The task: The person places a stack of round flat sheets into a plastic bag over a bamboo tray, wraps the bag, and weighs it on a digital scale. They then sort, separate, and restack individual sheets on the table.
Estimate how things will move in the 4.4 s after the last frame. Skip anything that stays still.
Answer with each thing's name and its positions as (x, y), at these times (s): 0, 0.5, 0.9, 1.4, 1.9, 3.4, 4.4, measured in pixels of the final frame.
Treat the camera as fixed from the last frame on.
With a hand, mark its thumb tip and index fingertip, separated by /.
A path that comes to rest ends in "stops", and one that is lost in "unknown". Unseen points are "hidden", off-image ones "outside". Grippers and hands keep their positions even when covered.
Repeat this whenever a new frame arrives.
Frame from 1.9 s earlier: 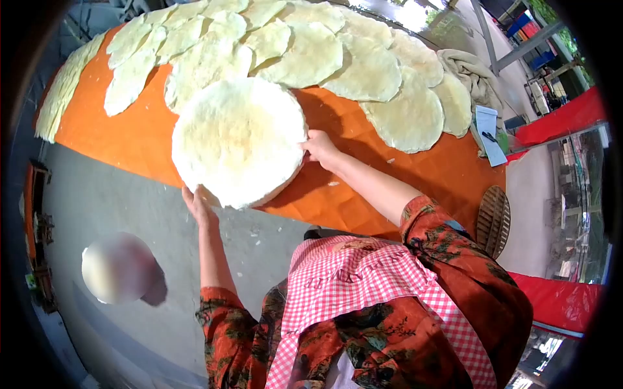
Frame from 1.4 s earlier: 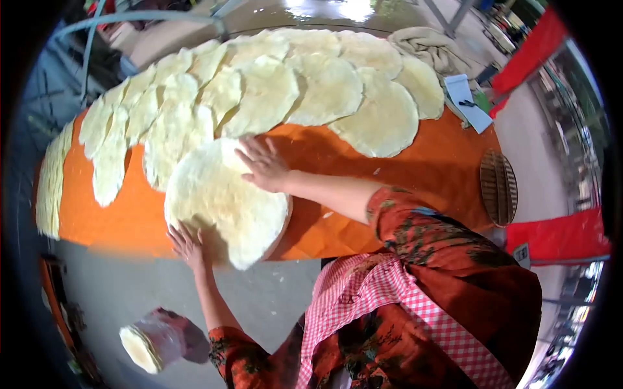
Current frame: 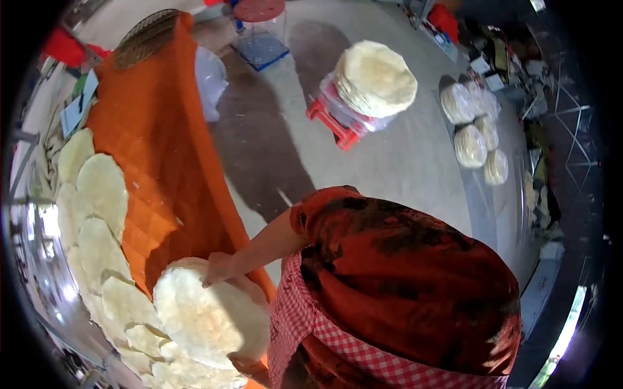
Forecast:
stack of round flat sheets: (211, 311) (211, 322) (210, 324) (213, 316) (335, 120) (385, 67) (391, 43)
left hand: (226, 333)/(224, 327) (230, 361)/(223, 349) (226, 362)/(225, 349) (212, 352)/(210, 341) (256, 165)/(259, 162) (371, 38)/(371, 41) (376, 43)/(376, 31)
right hand: (207, 286)/(215, 270) (205, 293)/(199, 280) (207, 288)/(210, 280) (216, 285)/(201, 271) (367, 116)/(356, 105) (390, 107)/(390, 110) (421, 69)/(429, 69)

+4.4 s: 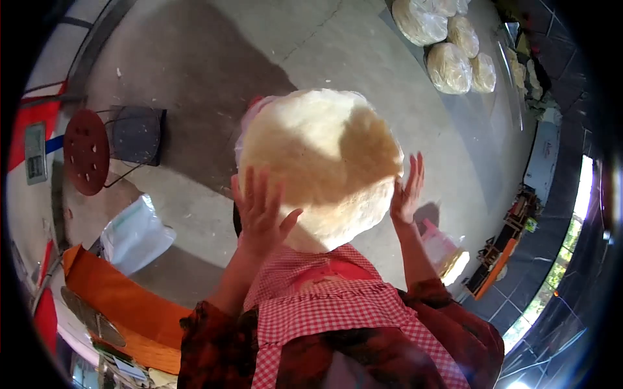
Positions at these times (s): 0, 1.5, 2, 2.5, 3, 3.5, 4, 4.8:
stack of round flat sheets: (321, 167) (313, 134) stops
round bamboo tray: (94, 317) (93, 312) (100, 295) (322, 188) (324, 171) (319, 182) (315, 200) (315, 200)
clear plastic bag: (243, 131) (243, 131) (243, 131) (255, 128) (266, 124) (277, 121) (283, 114) (299, 106)
left hand: (294, 208)/(273, 174) (106, 305)/(100, 301) (144, 313)/(138, 300) (298, 265)/(301, 256) (213, 172)/(215, 176) (255, 118)/(255, 120) (259, 109)/(258, 105) (277, 100)/(271, 95)
right hand: (398, 174)/(414, 157) (263, 305)/(259, 294) (238, 317)/(231, 291) (381, 230)/(388, 212) (327, 187)/(339, 152) (320, 190)/(331, 159) (355, 157)/(364, 135) (334, 85)/(329, 79)

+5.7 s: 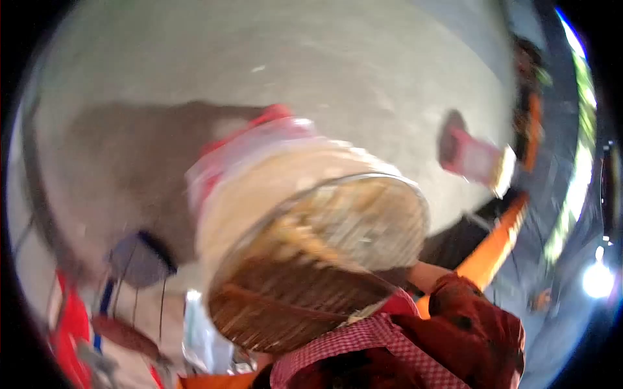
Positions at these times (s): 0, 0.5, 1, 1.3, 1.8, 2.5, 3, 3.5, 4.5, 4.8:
clear plastic bag: (258, 156) (328, 159) (315, 204) (307, 215) (482, 236) (446, 232) (434, 234) (426, 282) (403, 315) (371, 312)
left hand: (252, 308)/(243, 305) (235, 301)/(228, 299) (208, 295)/(199, 283) (203, 305)/(203, 301) (236, 337)/(239, 333) (267, 375)/(271, 374) (317, 381)/(315, 380) (341, 375)/(335, 371) (377, 356)/(369, 345) (369, 369)/(365, 359)
right hand: (374, 249)/(373, 250) (397, 294)/(394, 293) (439, 160)/(416, 145) (407, 158)/(398, 141) (534, 185)/(537, 172) (496, 229)/(497, 220) (473, 239)/(469, 231) (488, 235)/(488, 224) (392, 378)/(402, 383) (372, 337)/(377, 327)

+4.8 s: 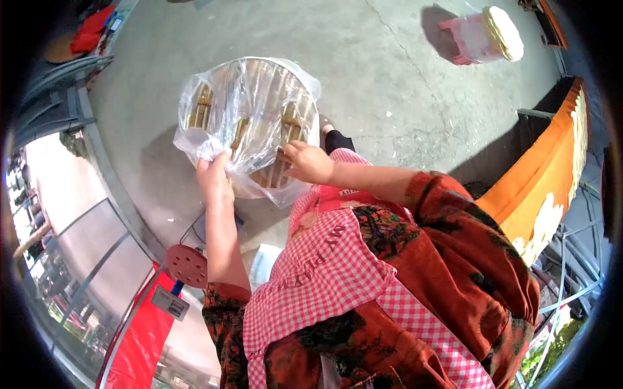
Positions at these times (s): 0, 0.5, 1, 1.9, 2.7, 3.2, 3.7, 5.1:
clear plastic bag: (248, 126) (248, 127) (250, 124) (245, 118) (246, 126) (249, 124) (249, 124) (261, 127)
left hand: (228, 151)/(220, 140) (225, 154)/(217, 145) (229, 155)/(222, 147) (246, 159)/(237, 153) (230, 138)/(229, 137) (232, 128)/(229, 125) (234, 134)/(233, 130) (232, 145)/(231, 145)
right hand: (291, 167)/(288, 154) (293, 177)/(291, 170) (293, 150)/(296, 149) (231, 172)/(228, 173) (235, 129)/(231, 127) (241, 123)/(233, 118) (242, 139)/(226, 132) (221, 101)/(223, 97)

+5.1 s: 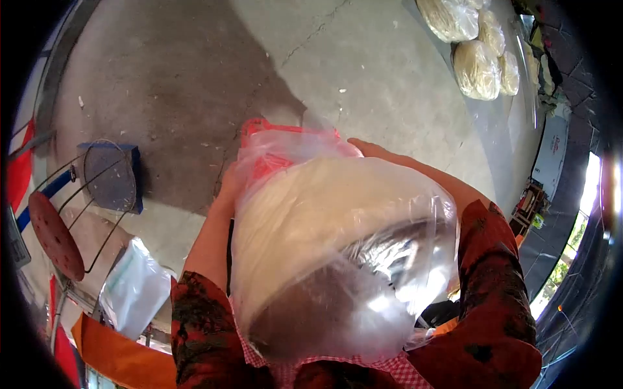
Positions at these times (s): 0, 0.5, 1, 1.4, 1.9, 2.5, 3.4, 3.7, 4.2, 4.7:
clear plastic bag with handles: (292, 148) (330, 155) (377, 158) (320, 163) (317, 144) (304, 141) (388, 207) (424, 246) (415, 274) outside
left hand: (245, 170)/(241, 163) (235, 194)/(234, 167) (307, 144)/(320, 125) (222, 294)/(209, 283) (251, 294)/(238, 279) (298, 312)/(291, 299) (224, 315)/(220, 303) outside (239, 368)/(231, 365) outside
right hand: (344, 168)/(340, 152) (410, 145)/(406, 137) (420, 162)/(420, 151) (380, 233)/(379, 226) (362, 280)/(360, 274) (345, 287)/(343, 281) (471, 239)/(463, 221) (478, 203)/(475, 201) (463, 298)/(477, 283) outside/(453, 388)

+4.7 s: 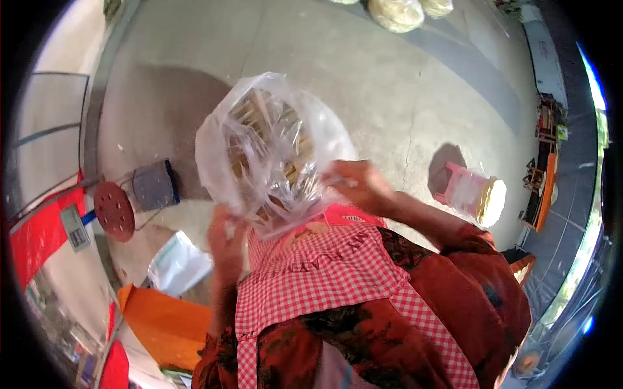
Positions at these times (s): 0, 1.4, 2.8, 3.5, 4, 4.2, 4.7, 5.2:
round bamboo tray: (271, 156) (220, 192) (85, 241) (70, 243) stops
clear plastic bag: (271, 156) (271, 156) (271, 156) (271, 156) (85, 216) (93, 192) (70, 228) (86, 200)
clear plastic bag with handles: (274, 146) (188, 221) (78, 245) (71, 240) (83, 241) (87, 228) (74, 240) (94, 231)
left hand: (240, 221)/(237, 220) (227, 224)/(241, 221) (112, 267)/(114, 260) (78, 281)/(74, 282) (100, 285)/(101, 283) (104, 277)/(105, 273) (92, 249)/(86, 244) (96, 262)/(92, 262)
right hand: (335, 184)/(328, 178) (197, 183)/(223, 209) (57, 271)/(55, 264) (78, 236)/(75, 241) (77, 192)/(77, 193) (82, 155)/(81, 162) (73, 227)/(71, 232) (71, 201)/(71, 205)

